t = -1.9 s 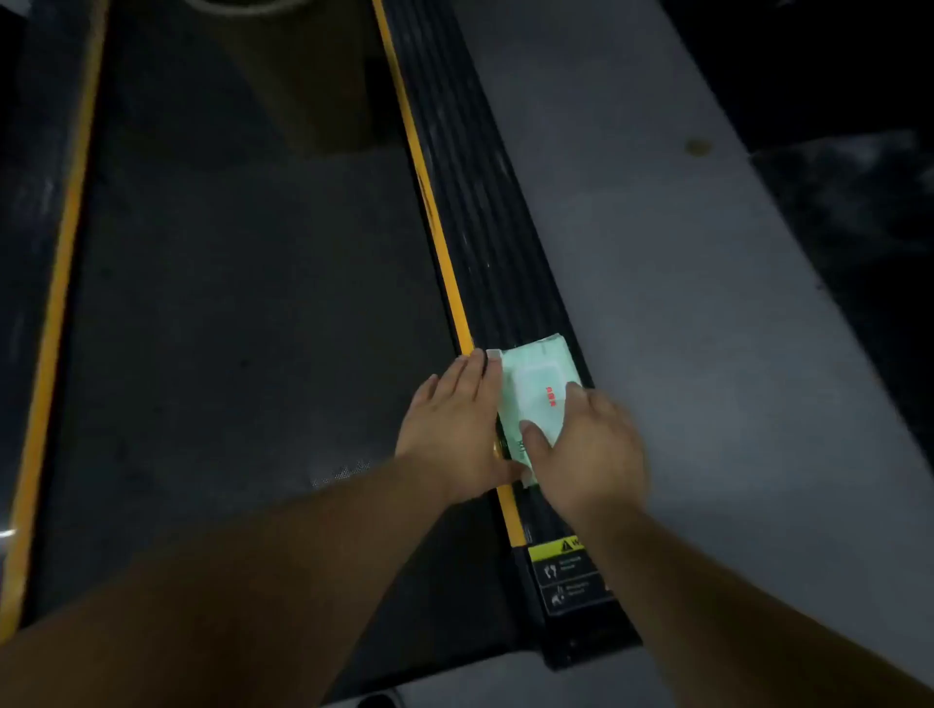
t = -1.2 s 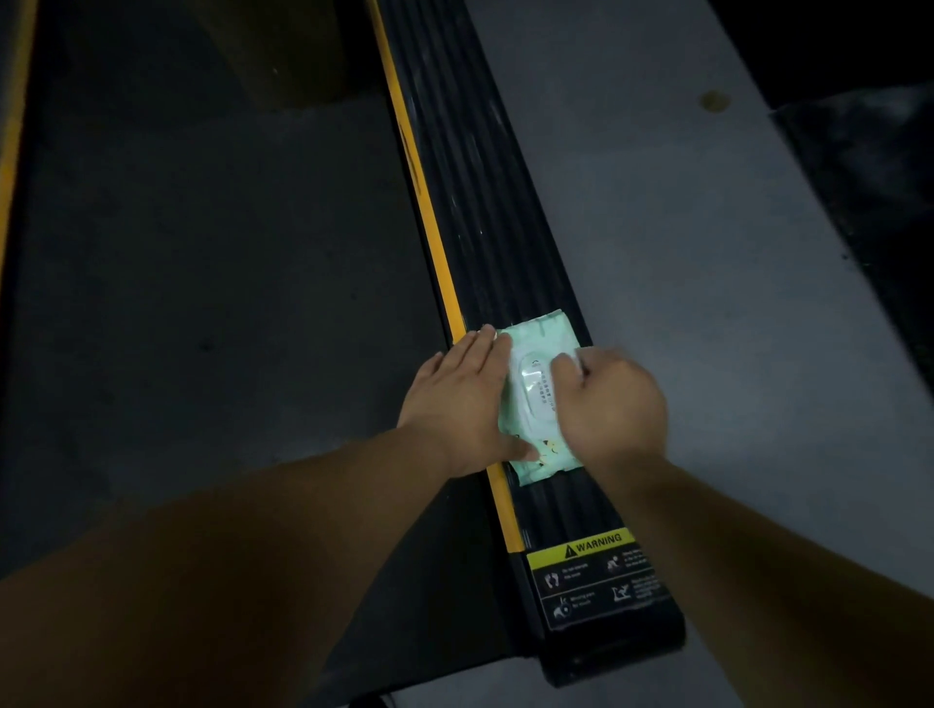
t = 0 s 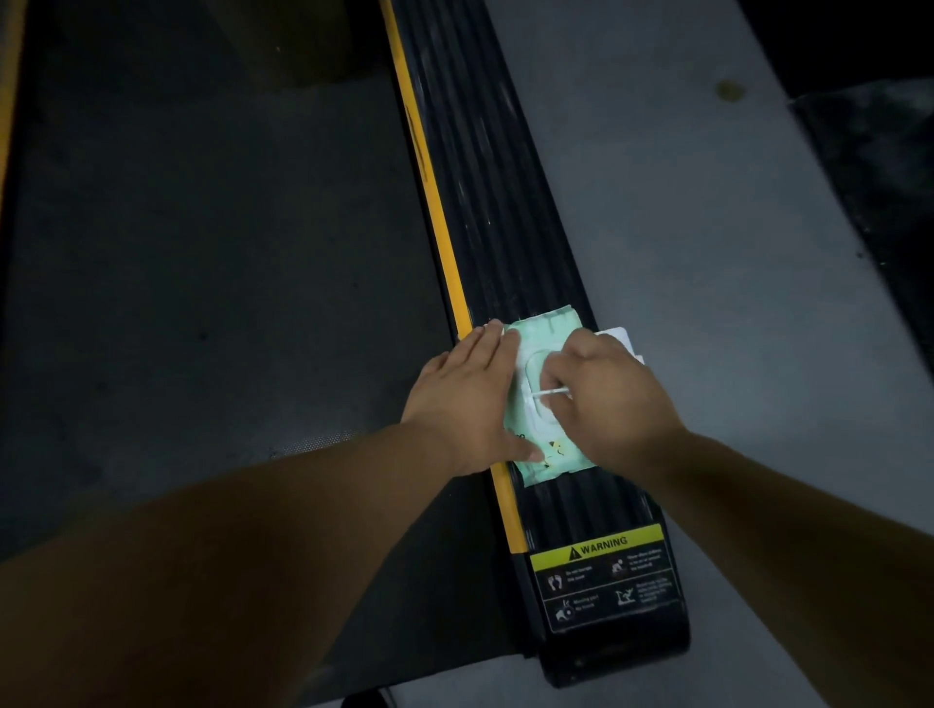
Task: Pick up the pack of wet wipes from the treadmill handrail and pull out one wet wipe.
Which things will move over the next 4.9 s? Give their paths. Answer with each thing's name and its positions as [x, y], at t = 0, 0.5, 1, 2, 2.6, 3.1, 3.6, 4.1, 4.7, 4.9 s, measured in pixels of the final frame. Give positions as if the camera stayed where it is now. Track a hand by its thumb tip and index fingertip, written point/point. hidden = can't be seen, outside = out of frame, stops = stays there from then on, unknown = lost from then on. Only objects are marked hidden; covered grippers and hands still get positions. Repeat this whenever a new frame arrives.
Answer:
green pack of wet wipes: [550, 393] [548, 394] [547, 392] [559, 393] [563, 395] [557, 394] [602, 459] stops
white wet wipe: hidden hidden hidden [688, 238] [660, 462] [592, 484] [611, 383] [671, 274] [720, 133] hidden
left hand: [541, 448]/[512, 319] [540, 447]/[511, 319] [539, 448]/[510, 318] [561, 413]/[511, 323] [529, 357]/[512, 330] [517, 343]/[509, 323] [657, 346]/[633, 345] [644, 258]/[634, 255] outside/[583, 75] unknown
right hand: [555, 390]/[552, 393] [577, 431]/[571, 413] [561, 372]/[571, 384] [807, 154]/[769, 185] [625, 368]/[613, 384] [565, 394]/[552, 378] [642, 299]/[625, 302] [837, 178]/[676, 261] [819, 116]/[802, 160] unknown

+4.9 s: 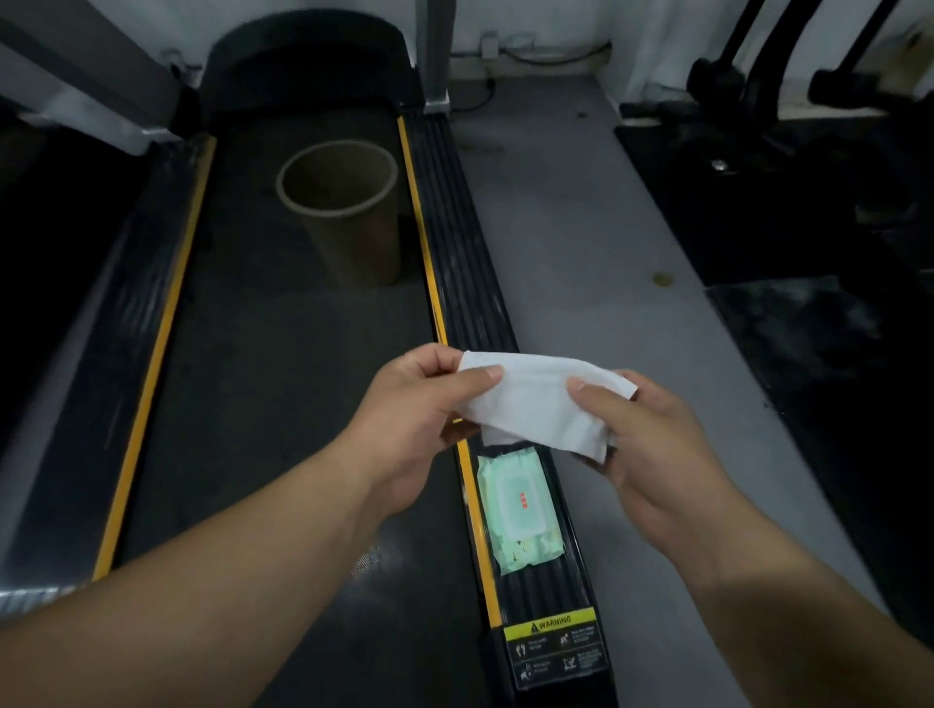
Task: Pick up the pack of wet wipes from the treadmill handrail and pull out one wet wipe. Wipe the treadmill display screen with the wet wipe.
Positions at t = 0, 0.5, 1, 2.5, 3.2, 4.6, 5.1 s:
white wet wipe: [540, 399] outside hidden hidden hidden outside outside
left hand: [494, 376]/[478, 380] outside unknown
right hand: [573, 384]/[571, 385] outside unknown

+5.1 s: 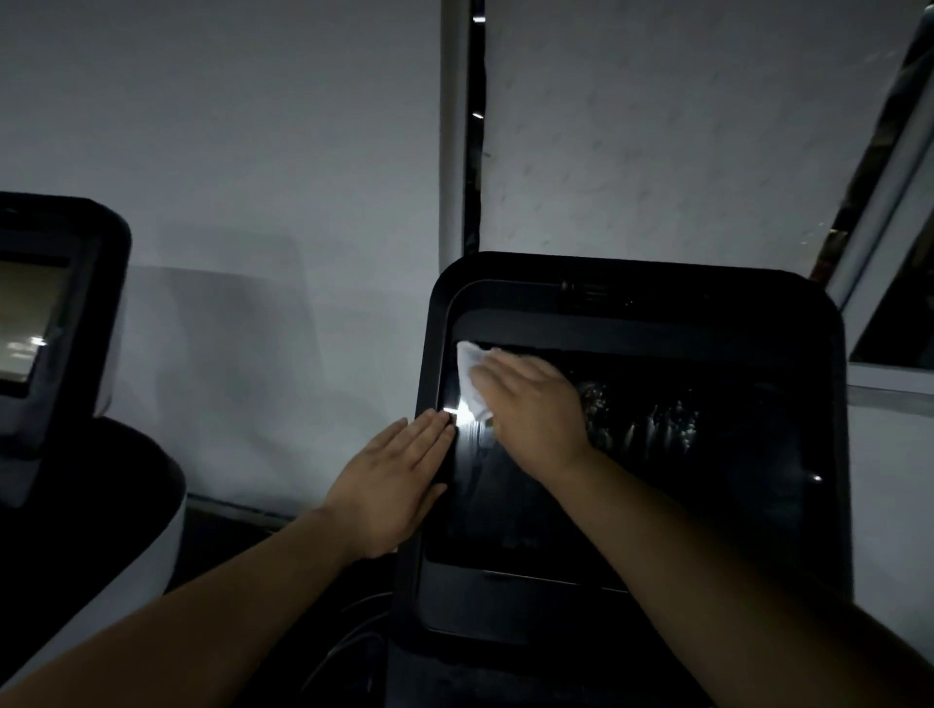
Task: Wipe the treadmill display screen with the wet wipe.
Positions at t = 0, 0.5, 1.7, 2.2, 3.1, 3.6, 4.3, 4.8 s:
white wet wipe: [476, 380] [477, 431] [543, 400] [582, 397] [534, 396] [553, 395] [553, 396] [540, 416]
left hand: [441, 480]/[445, 425] [434, 485]/[441, 425] [451, 402]/[461, 351] [503, 336]/[544, 325] [487, 333]/[538, 330] [493, 340]/[539, 328] stops
right hand: [500, 400]/[486, 380] [474, 480]/[462, 433] [550, 457]/[532, 410] [586, 464]/[570, 403] [544, 444]/[523, 406] [551, 445]/[536, 400] [554, 442]/[536, 401] [543, 462]/[525, 420]

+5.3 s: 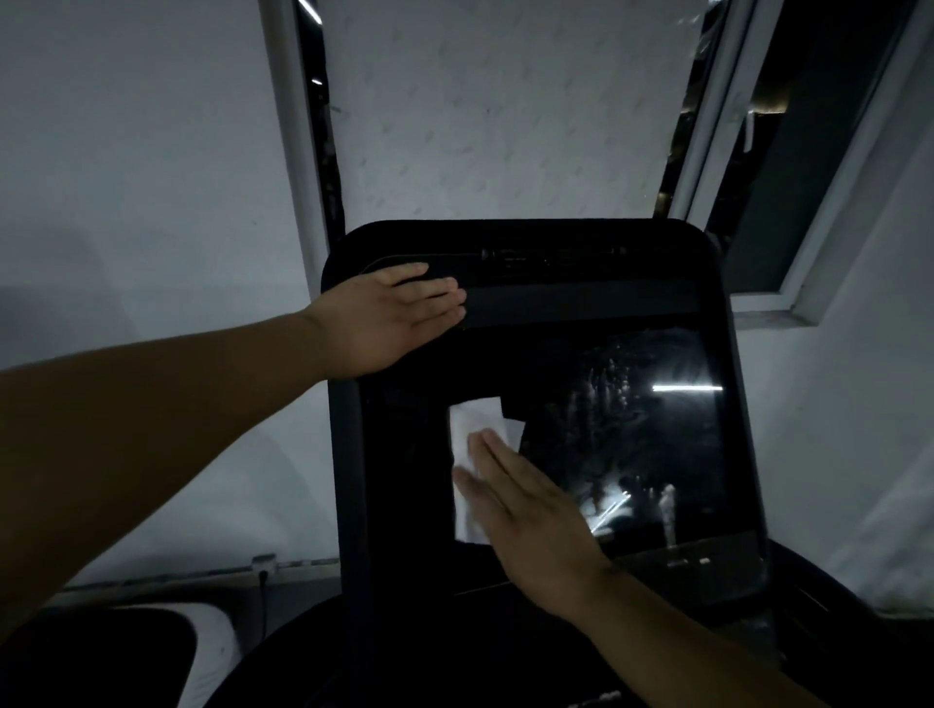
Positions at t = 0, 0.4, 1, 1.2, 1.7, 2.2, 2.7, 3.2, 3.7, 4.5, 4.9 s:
white wet wipe: [482, 455] [513, 474] [429, 493] [506, 494] [578, 509] [606, 500] [629, 495] [667, 482] [680, 483] [696, 464] [643, 455]
left hand: [415, 331]/[467, 306] [429, 393]/[476, 353] [365, 639]/[381, 564] [365, 630]/[386, 562] [366, 632]/[387, 567] [369, 630]/[388, 569] [399, 644]/[418, 576] [587, 604]/[592, 533] [623, 640]/[624, 589] [610, 657]/[603, 593] [614, 655]/[602, 595]
right hand: [498, 505]/[468, 463] [520, 532]/[496, 479] [447, 551]/[413, 507] [536, 545]/[492, 503] [596, 565]/[563, 513] [627, 553]/[589, 504] [637, 544]/[613, 498] [664, 530]/[647, 486] [688, 530]/[666, 488] [697, 507]/[677, 469] [651, 500]/[632, 463]

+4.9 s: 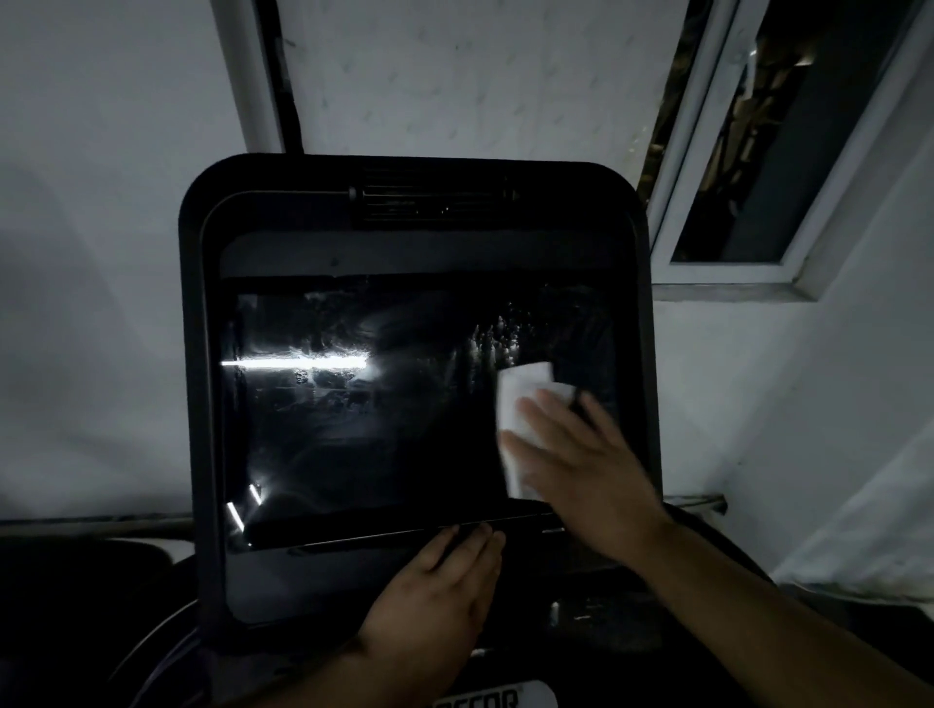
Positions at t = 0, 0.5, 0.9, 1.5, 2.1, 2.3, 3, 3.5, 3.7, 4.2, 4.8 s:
white wet wipe: [528, 419] [419, 402] [569, 382] [542, 381] [552, 328] [478, 310] [516, 317] [510, 336] [496, 336] [605, 330] [569, 427]
left hand: [470, 614]/[477, 557] [482, 628]/[486, 567] [481, 632]/[484, 572] [475, 444]/[463, 363] [458, 454]/[467, 388] [456, 450]/[474, 386] [457, 453]/[479, 390] [455, 457]/[478, 397] stops
right hand: [532, 465]/[514, 427] [428, 451]/[407, 413] [564, 431]/[549, 389] [543, 434]/[525, 388] [544, 375]/[530, 331] [478, 372]/[458, 324] [514, 374]/[499, 326] [524, 394]/[493, 351] [506, 392]/[477, 353] [609, 369]/[588, 331] [579, 470]/[550, 432]

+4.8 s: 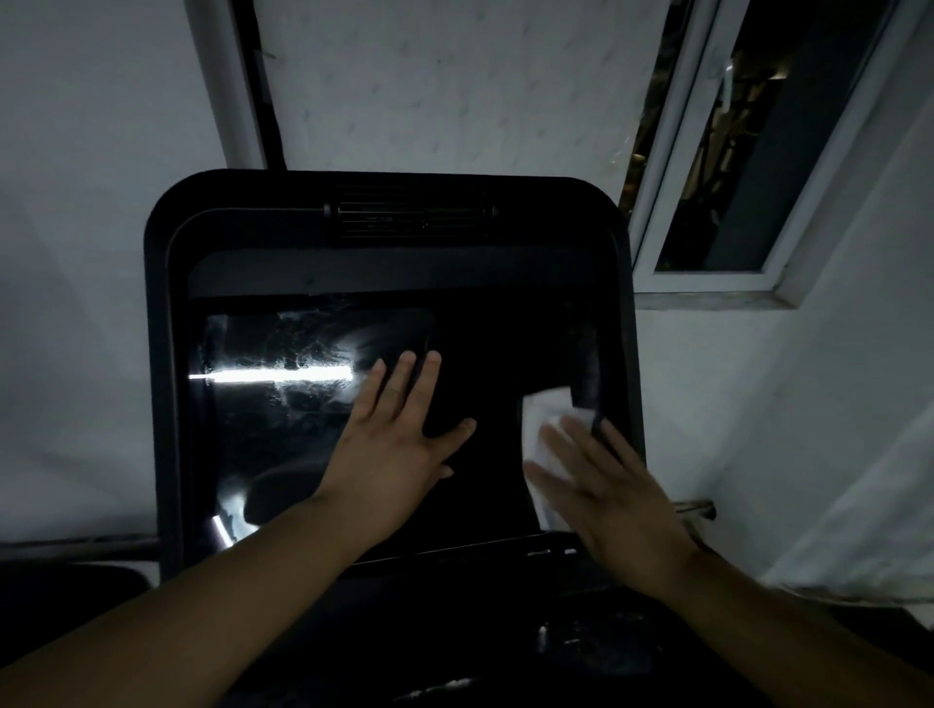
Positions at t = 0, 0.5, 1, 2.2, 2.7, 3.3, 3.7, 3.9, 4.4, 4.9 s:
white wet wipe: [553, 445] [445, 400] [492, 338] [285, 463] [506, 461] [448, 462] [579, 462] [543, 475] [527, 508] outside
left hand: [438, 478]/[462, 420] [402, 476]/[416, 437] [381, 486]/[392, 444] [277, 574]/[268, 571] [400, 537]/[411, 512] [389, 527]/[407, 496] [363, 540]/[384, 509] [359, 545]/[401, 561] [390, 586]/[428, 452] outside
right hand: [564, 490]/[534, 451] [443, 450]/[424, 411] [487, 387]/[471, 343] [308, 532]/[277, 509] [522, 463]/[503, 441] [484, 472]/[472, 454] [606, 491]/[601, 468] [561, 501]/[554, 479] [533, 478]/[542, 495] outside/[508, 695]

